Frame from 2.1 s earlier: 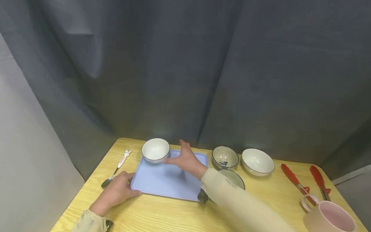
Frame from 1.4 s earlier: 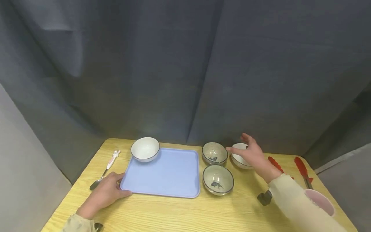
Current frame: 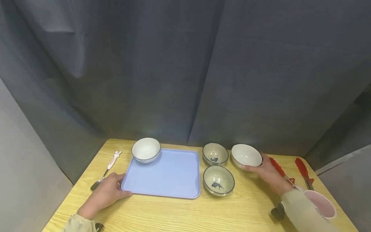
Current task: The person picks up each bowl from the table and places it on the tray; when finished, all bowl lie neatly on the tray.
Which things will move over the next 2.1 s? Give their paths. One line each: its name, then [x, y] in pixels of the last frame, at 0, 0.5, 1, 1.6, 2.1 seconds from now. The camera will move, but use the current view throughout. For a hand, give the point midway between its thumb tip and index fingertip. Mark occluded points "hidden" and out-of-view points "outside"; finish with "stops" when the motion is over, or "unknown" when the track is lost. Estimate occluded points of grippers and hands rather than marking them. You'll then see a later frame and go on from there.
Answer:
white bowl with dark rim: [246, 157] [247, 157] [246, 157] [247, 157] [244, 148]
right hand: [252, 156] [251, 156] [252, 156] [253, 157] [252, 149]

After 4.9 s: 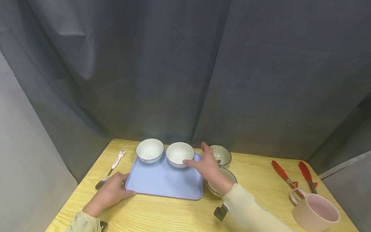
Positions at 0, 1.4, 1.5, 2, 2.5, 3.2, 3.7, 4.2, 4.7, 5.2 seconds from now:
beige bowl with blue fish pattern: [221, 182] [221, 182] [221, 182] [222, 182] [221, 183] [201, 177] [159, 177] [148, 176] [145, 176] [145, 176]
right hand: [200, 150] [230, 180] [230, 181] [229, 182] [228, 182] [208, 177] [169, 175] [159, 174] [157, 173] [179, 165]

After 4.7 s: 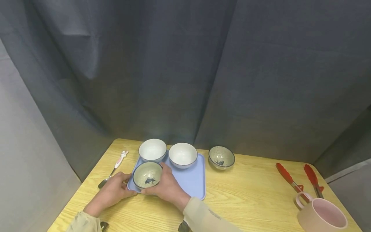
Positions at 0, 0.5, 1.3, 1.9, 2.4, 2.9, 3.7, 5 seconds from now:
beige bowl with blue fish pattern: [221, 158] [221, 158] [221, 158] [221, 158] [221, 158] [220, 160] [197, 173] [179, 182]
right hand: [160, 174] [181, 166] [229, 149] [229, 154] [228, 156] [227, 159] [205, 171] [187, 180]

